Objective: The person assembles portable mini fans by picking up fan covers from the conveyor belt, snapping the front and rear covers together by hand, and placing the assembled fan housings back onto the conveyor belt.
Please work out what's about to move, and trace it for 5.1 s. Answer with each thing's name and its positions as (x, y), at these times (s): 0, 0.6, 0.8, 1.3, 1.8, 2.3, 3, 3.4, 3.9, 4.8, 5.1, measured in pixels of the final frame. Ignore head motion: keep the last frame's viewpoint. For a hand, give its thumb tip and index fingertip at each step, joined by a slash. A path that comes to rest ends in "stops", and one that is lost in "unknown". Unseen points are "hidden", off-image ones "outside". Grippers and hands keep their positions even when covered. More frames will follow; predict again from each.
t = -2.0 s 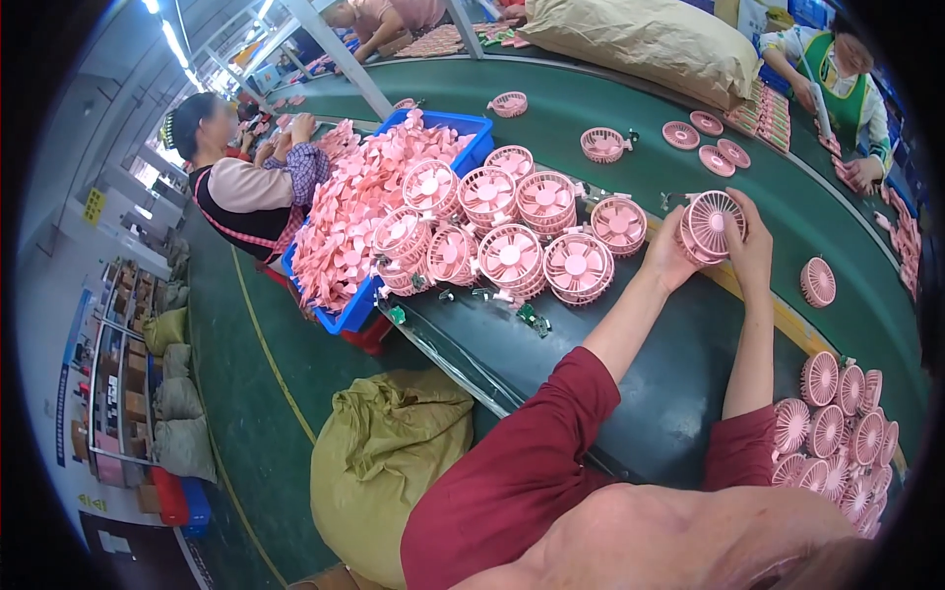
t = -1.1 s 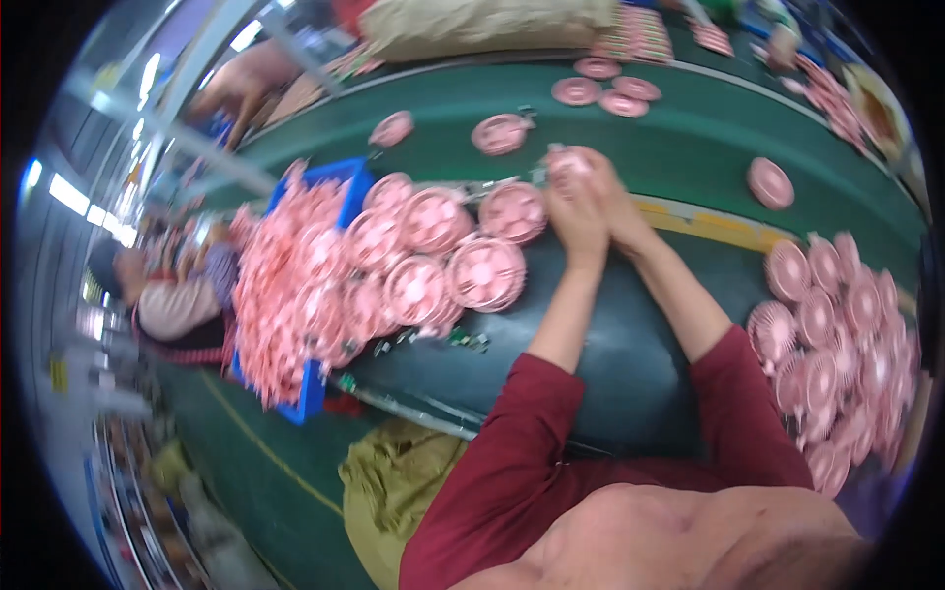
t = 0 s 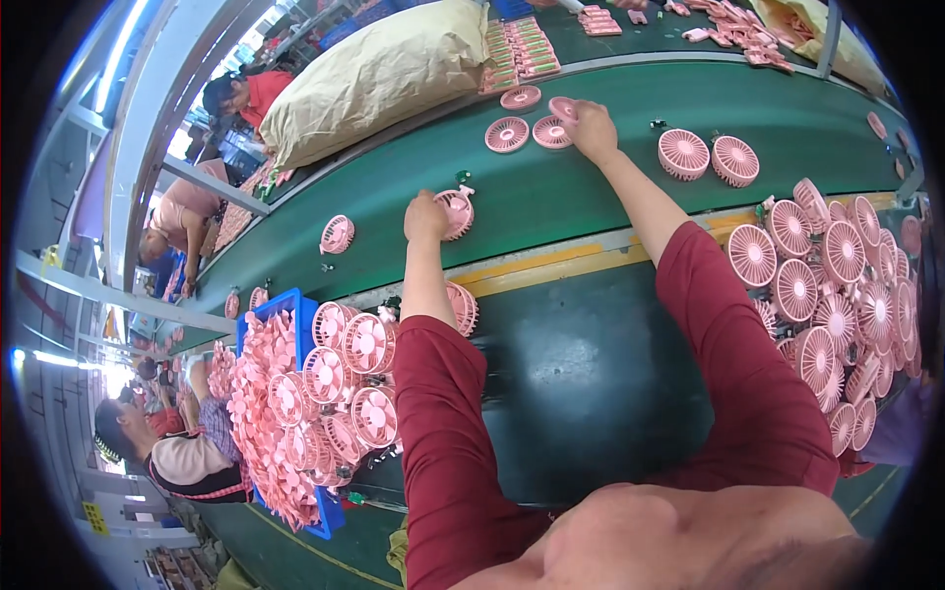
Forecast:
pink fan housing with blades: (452, 214) (530, 212) (511, 250) (451, 297) (376, 372) (595, 195) (776, 264) stops
round pink fan grille cover: (565, 111) (535, 190) (520, 237) (469, 278) (399, 343) (599, 184) (779, 243) stops
pink fan housing with blades: (337, 233) (337, 233) (337, 233) (337, 233) (337, 233) (337, 233) (337, 233) (337, 233) (337, 233) (470, 171) (520, 187)
round pink fan grille cover: (552, 133) (552, 133) (552, 133) (552, 133) (552, 133) (552, 133) (637, 77) (609, 77) (599, 109) (583, 261) (579, 218)
round pink fan grille cover: (520, 97) (520, 97) (520, 97) (520, 97) (520, 97) (520, 97) (520, 97) (604, 84) (592, 116) (580, 271) (588, 280)
round pink fan grille cover: (506, 134) (506, 134) (506, 134) (506, 134) (506, 134) (506, 134) (506, 134) (506, 134) (593, 120) (575, 281) (629, 327)
left hand: (436, 202)/(426, 194) (486, 191)/(509, 170) (475, 215)/(501, 192) (461, 224)/(462, 207) (507, 223)/(475, 209) (550, 220)/(513, 196) (557, 226)/(538, 202) (552, 232)/(532, 206) (552, 224)/(531, 202) (467, 185)/(448, 193) (493, 198)/(481, 198)
right hand: (552, 122)/(567, 108) (535, 189)/(531, 148) (523, 217)/(501, 188) (504, 233)/(490, 199) (521, 198)/(496, 211) (593, 166)/(609, 147) (618, 87)/(636, 66) (597, 88)/(605, 70) (601, 125)/(599, 96) (589, 272)/(572, 247) (581, 224)/(579, 220)

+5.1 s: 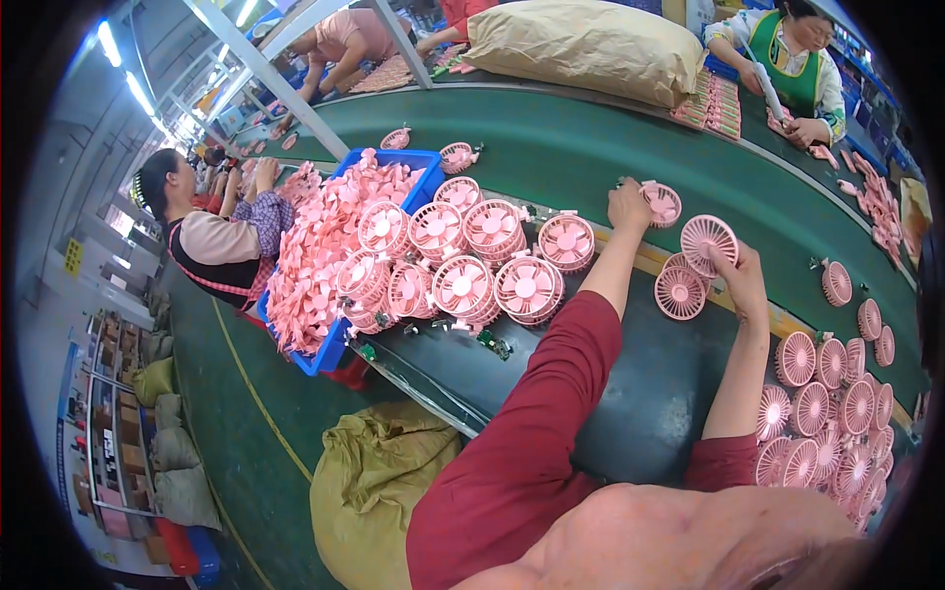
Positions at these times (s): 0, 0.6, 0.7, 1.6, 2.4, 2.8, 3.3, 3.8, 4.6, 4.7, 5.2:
pink fan housing with blades: (659, 204) (676, 263) (673, 260) (687, 247) (712, 254) (767, 275) (779, 290) stops
round pink fan grille cover: (707, 243) (691, 263) (680, 265) (684, 250) (720, 257) (772, 275) (782, 288) stops
pink fan housing with blades: (565, 240) (565, 240) (565, 240) (565, 240) (565, 240) (572, 243) (582, 247) (661, 257) (668, 248) (666, 252) (738, 256)
round pink fan grille cover: (682, 270) (682, 270) (682, 270) (682, 270) (682, 270) (682, 270) (703, 264) (692, 260) (677, 247) (674, 250) (742, 252)
left hand: (641, 194)/(632, 188) (663, 219)/(684, 222) (656, 215)/(682, 218) (697, 242)/(689, 218) (683, 236)/(676, 208) (577, 223)/(570, 207) (556, 221)/(550, 218) (634, 216)/(640, 215) (662, 241)/(650, 215) (673, 249)/(657, 218) (663, 211)/(645, 178)
right hand: (705, 250)/(702, 248) (699, 245)/(705, 217) (694, 246)/(695, 217) (705, 233)/(683, 224) (714, 229)/(712, 219) (709, 260)/(727, 233) (687, 265)/(690, 234) (684, 243)/(693, 214) (675, 244)/(658, 224) (686, 239)/(654, 231) (733, 249)/(760, 233)

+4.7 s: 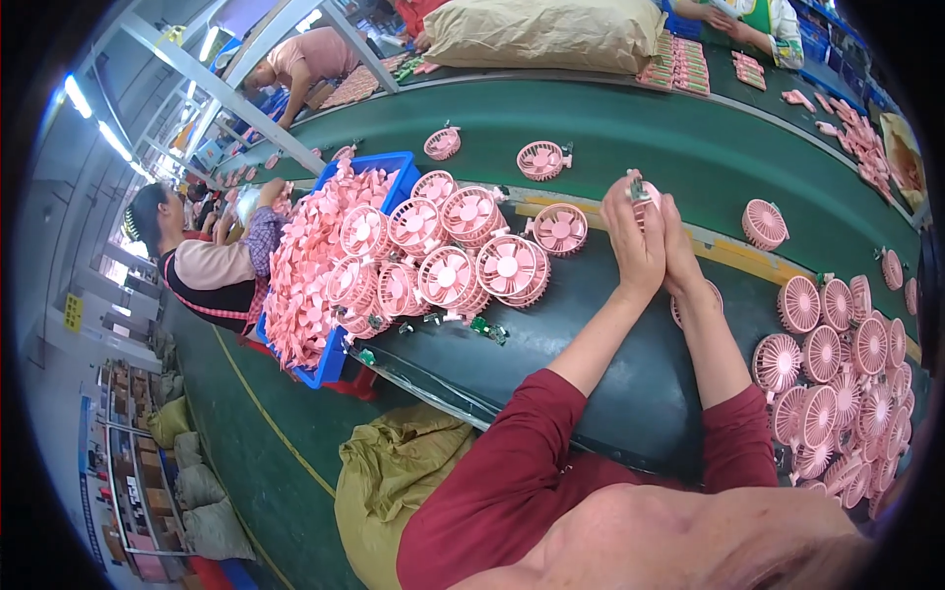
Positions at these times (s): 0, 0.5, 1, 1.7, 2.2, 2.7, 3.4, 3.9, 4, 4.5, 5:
pink fan housing with blades: (642, 206) (722, 204) (779, 219) stops
round pink fan grille cover: (650, 202) (724, 199) (782, 217) stops
pink fan housing with blades: (540, 159) (540, 159) (601, 162) (808, 249) (786, 256) (740, 218) (694, 207) (689, 214) stops
round pink fan grille cover: (697, 304) (697, 304) (699, 303) (742, 225) (740, 238) (710, 217) (706, 202) (690, 212) stops
left hand: (654, 207)/(633, 178) (640, 173)/(617, 143) (581, 156)/(577, 148) (659, 192)/(689, 194) (646, 193)/(661, 185) (650, 187)/(670, 181) (672, 216)/(663, 197) (668, 220)/(662, 202) stops
right hand: (667, 196)/(634, 193) (718, 201)/(743, 181) (663, 295)/(676, 259) (680, 226)/(698, 216) (665, 224)/(685, 200) (659, 228)/(684, 188) (706, 207)/(729, 184) (679, 219)/(678, 211) stops

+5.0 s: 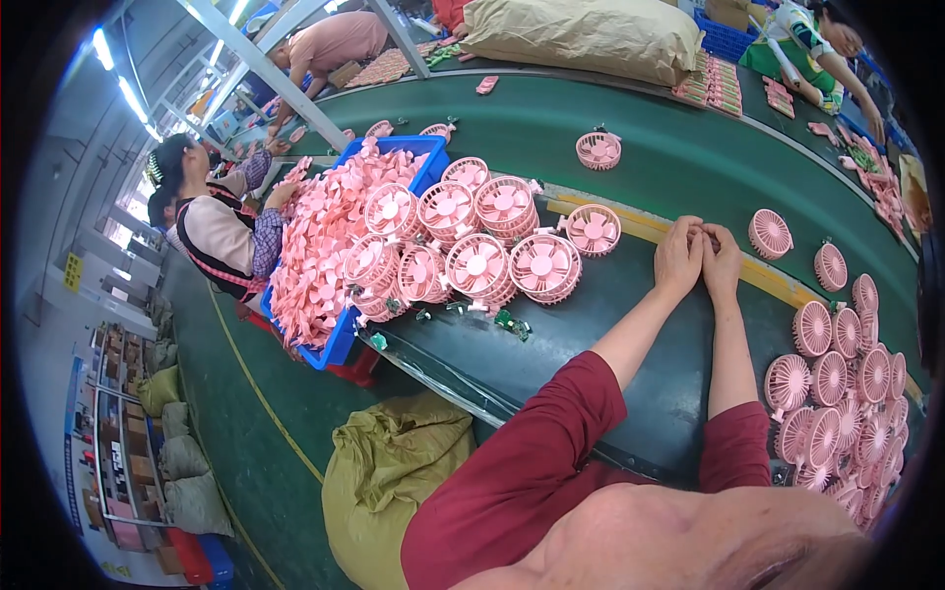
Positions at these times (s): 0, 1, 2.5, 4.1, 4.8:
pink fan housing with blades: (598, 149) (598, 149) (598, 149) (728, 189) (534, 138)

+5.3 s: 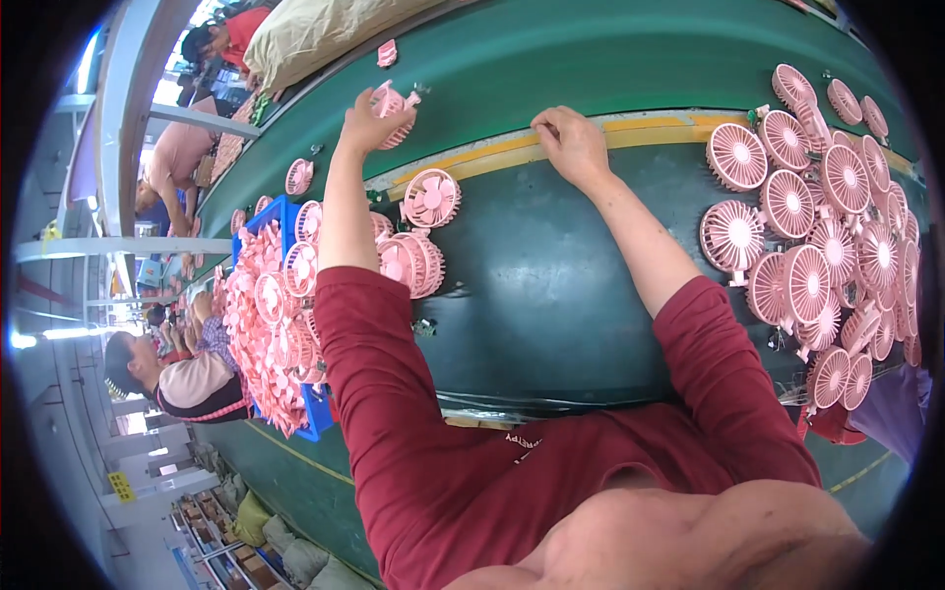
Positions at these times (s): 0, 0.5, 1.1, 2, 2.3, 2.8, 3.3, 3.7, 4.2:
pink fan housing with blades: (387, 109) (413, 193) stops
pink fan housing with blades: (394, 127) (427, 194) (425, 205) stops
left hand: (399, 122)/(352, 102) (425, 229)/(396, 159) (582, 266)/(575, 235) (567, 251)/(558, 237) (553, 198)/(552, 193) (563, 193)/(559, 187) stops
right hand: (532, 128)/(529, 128) (535, 123)/(531, 121) (551, 168)/(545, 159) (552, 180)/(548, 170) (560, 179)/(556, 168) (572, 185)/(562, 172) stops

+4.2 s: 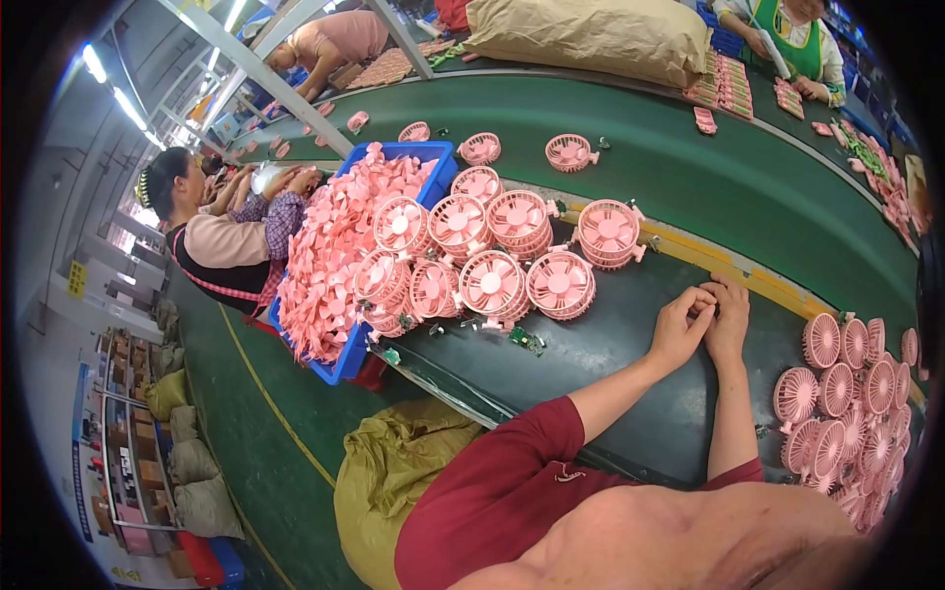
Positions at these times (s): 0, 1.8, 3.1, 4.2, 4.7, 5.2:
pink fan housing with blades: (569, 152) (569, 152) (569, 152) (681, 162) (611, 166) (514, 115)
pink fan housing with blades: (478, 147) (478, 147) (478, 147) (478, 147) (631, 183) (528, 125)

